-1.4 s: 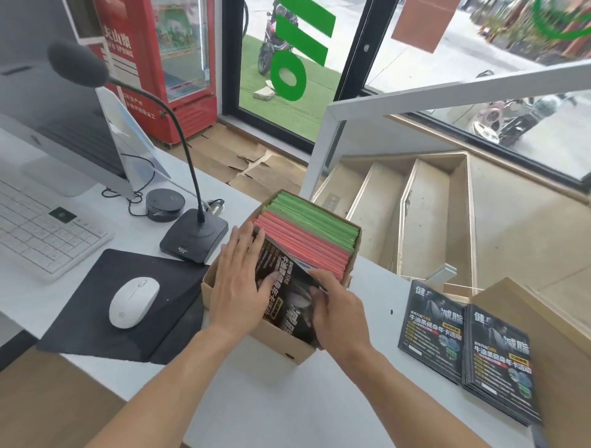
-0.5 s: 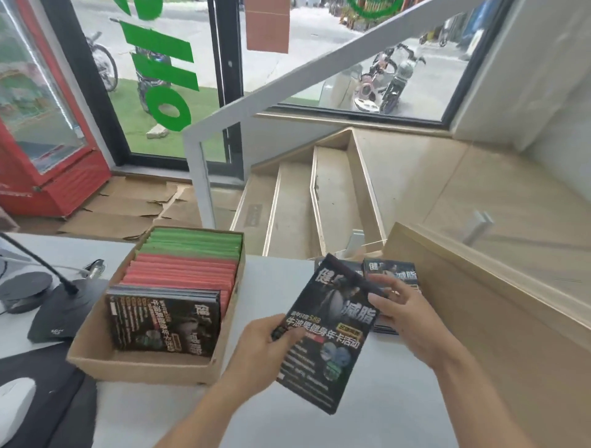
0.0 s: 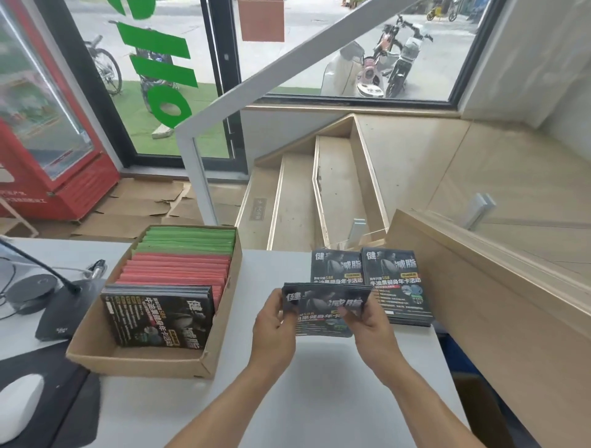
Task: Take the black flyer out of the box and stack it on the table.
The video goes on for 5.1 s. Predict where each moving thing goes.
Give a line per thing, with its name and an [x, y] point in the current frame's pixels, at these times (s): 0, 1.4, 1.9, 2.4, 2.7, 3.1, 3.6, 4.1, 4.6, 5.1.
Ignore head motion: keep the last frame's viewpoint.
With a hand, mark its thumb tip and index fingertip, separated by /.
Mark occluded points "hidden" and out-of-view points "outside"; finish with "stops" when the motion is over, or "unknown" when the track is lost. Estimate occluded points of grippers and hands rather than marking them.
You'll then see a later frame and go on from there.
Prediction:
bundle of black flyers: [325, 309] [337, 283] [340, 282] [339, 281] [335, 278] stops
left hand: [292, 308]/[303, 299] [327, 275]/[315, 254] [338, 313]/[325, 263] [341, 314]/[320, 267] [304, 305]/[294, 275] [178, 303]/[167, 276] [156, 318]/[133, 289] [155, 319]/[141, 302] [154, 322]/[137, 293] [154, 327]/[138, 299]
right hand: [340, 309]/[339, 292] [355, 263]/[352, 242] [347, 255]/[342, 252] [339, 260]/[330, 246] [319, 296]/[300, 275] [208, 299]/[190, 277] [180, 319]/[173, 297] [190, 320]/[179, 302] [187, 319]/[184, 299] [189, 321]/[175, 311]

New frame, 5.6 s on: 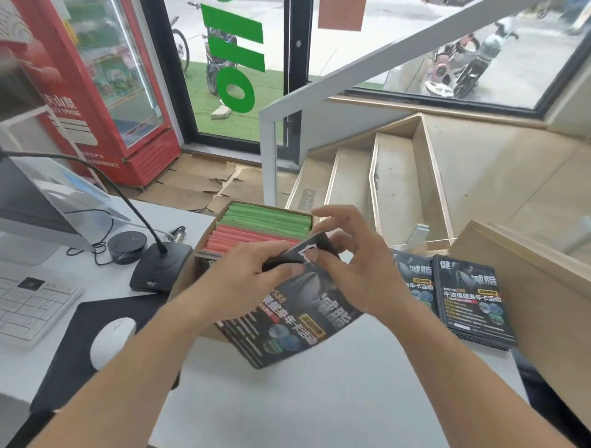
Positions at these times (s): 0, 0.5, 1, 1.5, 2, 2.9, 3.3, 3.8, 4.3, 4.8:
bundle of black flyers: [291, 309] [390, 318] [403, 327] [401, 320] [404, 280] [404, 282] [409, 285] stops
left hand: [302, 263]/[303, 271] [372, 288]/[380, 288] [380, 314]/[383, 301] [370, 314]/[378, 302] [385, 269]/[378, 245] [394, 282]/[381, 251] [417, 305]/[392, 251] [415, 316]/[410, 260] [392, 294]/[379, 256] [246, 267]/[236, 238]
right hand: [311, 252]/[315, 217] [417, 307]/[416, 296] [422, 333]/[422, 312] [420, 328]/[422, 313] [425, 275]/[439, 251] [422, 278]/[429, 261] [414, 255]/[406, 237] [405, 256]/[402, 246] [394, 281]/[390, 256] [282, 283]/[278, 257]

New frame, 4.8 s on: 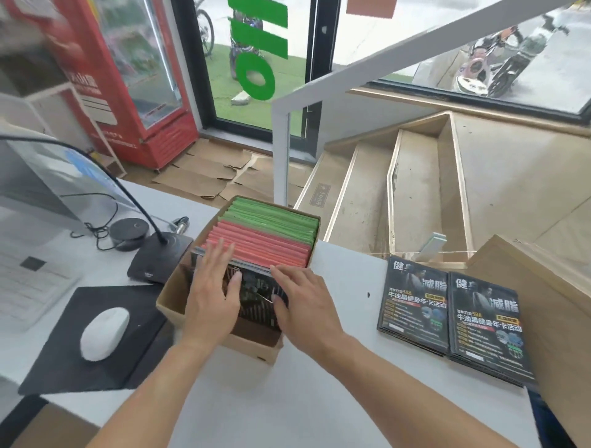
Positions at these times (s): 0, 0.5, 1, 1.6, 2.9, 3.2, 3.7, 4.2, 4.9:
bundle of black flyers: [248, 292] [244, 291] [239, 293] [237, 295] [355, 346] [392, 364] [412, 413] [405, 380] [410, 379]
left hand: [238, 271]/[231, 239] [238, 284]/[239, 252] [242, 288]/[239, 259] [242, 292]/[239, 260] [339, 300]/[331, 304] [360, 324]/[357, 328] [408, 387]/[411, 373] [389, 366]/[388, 352] [404, 350]/[391, 336]
right hand: [276, 292]/[274, 263] [273, 298]/[276, 268] [277, 299]/[275, 274] [272, 298]/[273, 279] [402, 314]/[408, 292] [417, 354]/[417, 328] [429, 383]/[426, 355] [441, 366]/[441, 346] [463, 342]/[444, 347]

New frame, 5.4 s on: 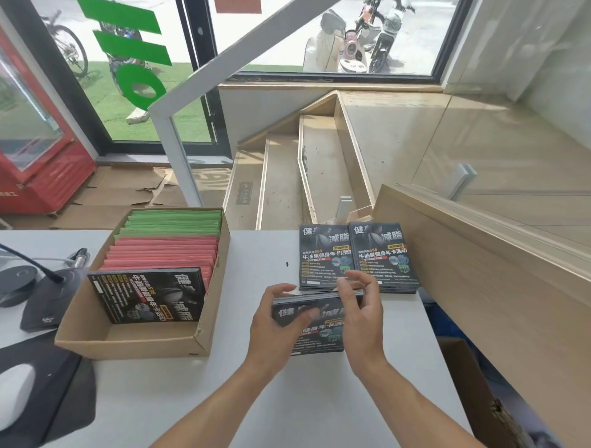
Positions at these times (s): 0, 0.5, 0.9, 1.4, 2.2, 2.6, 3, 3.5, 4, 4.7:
bundle of black flyers: [314, 322] [316, 321] [316, 313] [324, 260] [327, 254] [329, 255] [326, 252] [321, 244] stops
left hand: [316, 310]/[295, 287] [298, 303]/[295, 279] [297, 286]/[300, 269] [302, 232]/[290, 221] [332, 299]/[310, 238] [314, 282]/[315, 238] [328, 292]/[301, 239] [247, 275]/[239, 249] [154, 302]/[140, 264] [151, 303]/[139, 272]
right hand: [340, 280]/[342, 275] [339, 290]/[350, 273] [343, 291]/[339, 268] [347, 228]/[340, 209] [336, 230]/[326, 212] [327, 233]/[323, 223] [333, 253]/[323, 238] [268, 263]/[263, 252] [187, 299]/[183, 268] [190, 298]/[179, 276]

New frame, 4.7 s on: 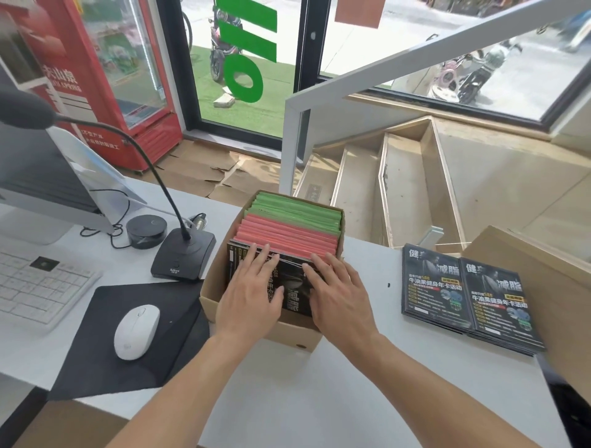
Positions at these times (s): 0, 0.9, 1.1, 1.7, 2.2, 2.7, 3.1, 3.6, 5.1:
bundle of black flyers: [277, 282] [401, 277] [432, 305] [449, 334] [442, 299] [436, 285] [437, 286] [444, 284] [442, 273]
bundle of black flyers: hidden [265, 276] [265, 276] [265, 276] [265, 276] [265, 276] [265, 276] [265, 276] [276, 282]
left hand: [282, 285]/[275, 252] [386, 253]/[388, 246] [415, 292]/[414, 283] [416, 324]/[425, 316] [424, 287]/[405, 255] [428, 293]/[409, 248] [429, 327]/[421, 262] [429, 325]/[420, 260] [273, 281]/[272, 251]
right hand: [316, 290]/[309, 266] [444, 263]/[440, 254] [468, 306]/[466, 301] [485, 345]/[482, 340] [474, 300]/[473, 276] [467, 285]/[461, 263] [442, 267]/[433, 241] [443, 270]/[436, 254] [300, 286]/[297, 258]

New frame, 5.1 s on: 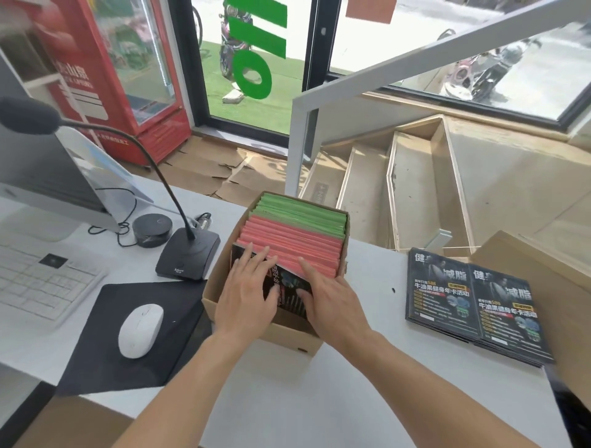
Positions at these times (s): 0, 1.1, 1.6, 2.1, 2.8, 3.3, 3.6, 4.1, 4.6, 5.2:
bundle of black flyers: [279, 285] [460, 333] [492, 350] [469, 320] [455, 285] [456, 287] [459, 287] [469, 287] [460, 257] [460, 257]
single black flyer: [509, 311] [509, 311] [509, 311] [509, 311] [509, 311] [509, 311] [509, 311] [501, 311] [464, 310] [449, 307]
left hand: [275, 284]/[275, 254] [437, 314]/[437, 296] [448, 337]/[456, 324] [421, 319]/[428, 314] [452, 326]/[418, 271] [438, 323]/[426, 271] [432, 323]/[427, 274] [453, 339]/[423, 277] [468, 321]/[419, 274] [425, 286]/[426, 262]
right hand: [302, 291]/[299, 262] [473, 343]/[483, 330] [504, 349]/[536, 319] [487, 330]/[492, 313] [472, 284]/[469, 254] [476, 272]/[455, 261] [475, 269]/[465, 256] [501, 310]/[525, 305] [466, 300]/[483, 290] [465, 303]/[474, 284]

